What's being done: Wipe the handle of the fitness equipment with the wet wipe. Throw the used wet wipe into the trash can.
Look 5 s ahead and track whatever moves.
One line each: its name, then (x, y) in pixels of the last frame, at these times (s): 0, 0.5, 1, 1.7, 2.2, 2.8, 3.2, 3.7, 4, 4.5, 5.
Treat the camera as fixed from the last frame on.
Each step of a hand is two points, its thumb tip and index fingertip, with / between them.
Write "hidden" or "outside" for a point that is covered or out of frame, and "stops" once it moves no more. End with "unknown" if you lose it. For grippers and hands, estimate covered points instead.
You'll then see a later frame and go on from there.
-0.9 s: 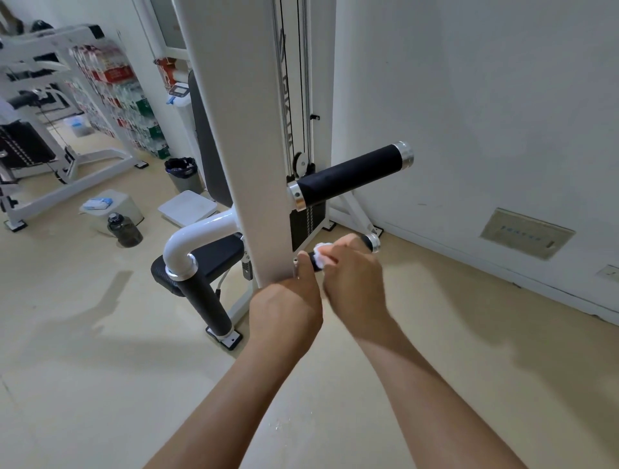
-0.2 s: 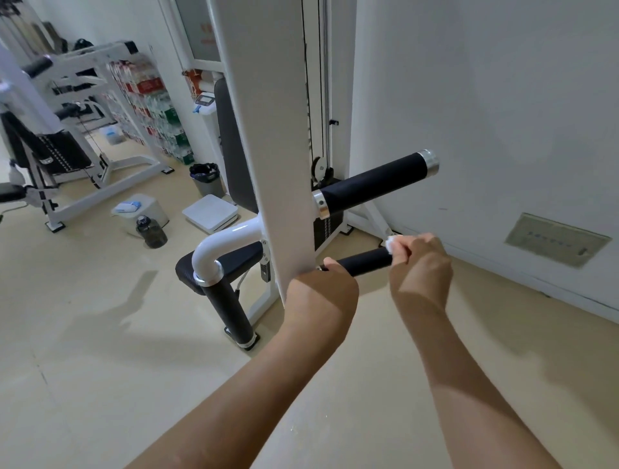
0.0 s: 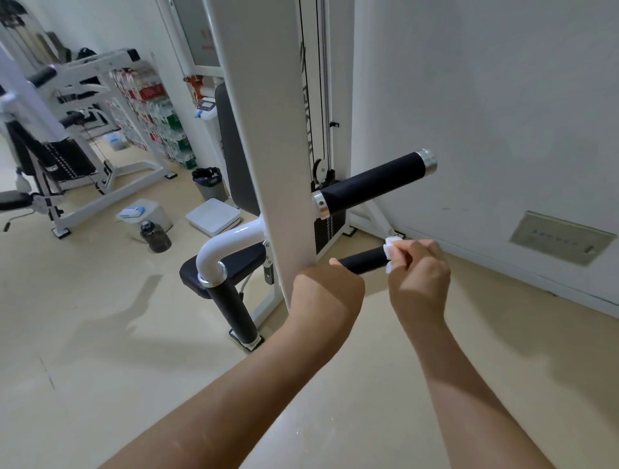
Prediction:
white wet wipe: (391, 250) (396, 253) (388, 264) (370, 273) (332, 279) (354, 271) (369, 244) (354, 311) (316, 323) outside outside
left hand: (336, 275)/(332, 255) (343, 275)/(343, 245) (340, 269)/(344, 250) (320, 286)/(335, 255) (309, 304)/(317, 271) (313, 308)/(319, 287) (305, 311)/(322, 276) (323, 298)/(335, 274) (316, 325)/(313, 324) outside outside
right hand: (392, 247)/(390, 240) (401, 258)/(403, 248) (383, 271)/(392, 261) (371, 275)/(370, 264) (320, 285)/(313, 275) (348, 276)/(350, 267) (377, 239)/(378, 233) (356, 314)/(355, 305) (314, 330)/(311, 317) (24, 370)/(14, 358) outside

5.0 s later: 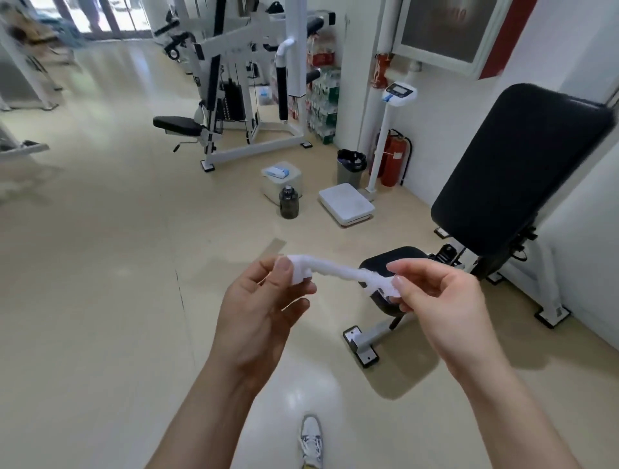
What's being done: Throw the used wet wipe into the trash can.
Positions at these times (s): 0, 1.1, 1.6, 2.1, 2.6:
white wet wipe: (340, 272) (192, 87) (224, 75) (271, 72) (318, 65)
left hand: (290, 265)/(299, 268) (179, 84)/(185, 78) (225, 78)/(224, 73) (271, 72)/(271, 68) (314, 65)/(321, 64)
right hand: (396, 278)/(388, 266) (199, 93)/(195, 87) (226, 74)/(226, 73) (271, 75)/(272, 72) (321, 65)/(320, 62)

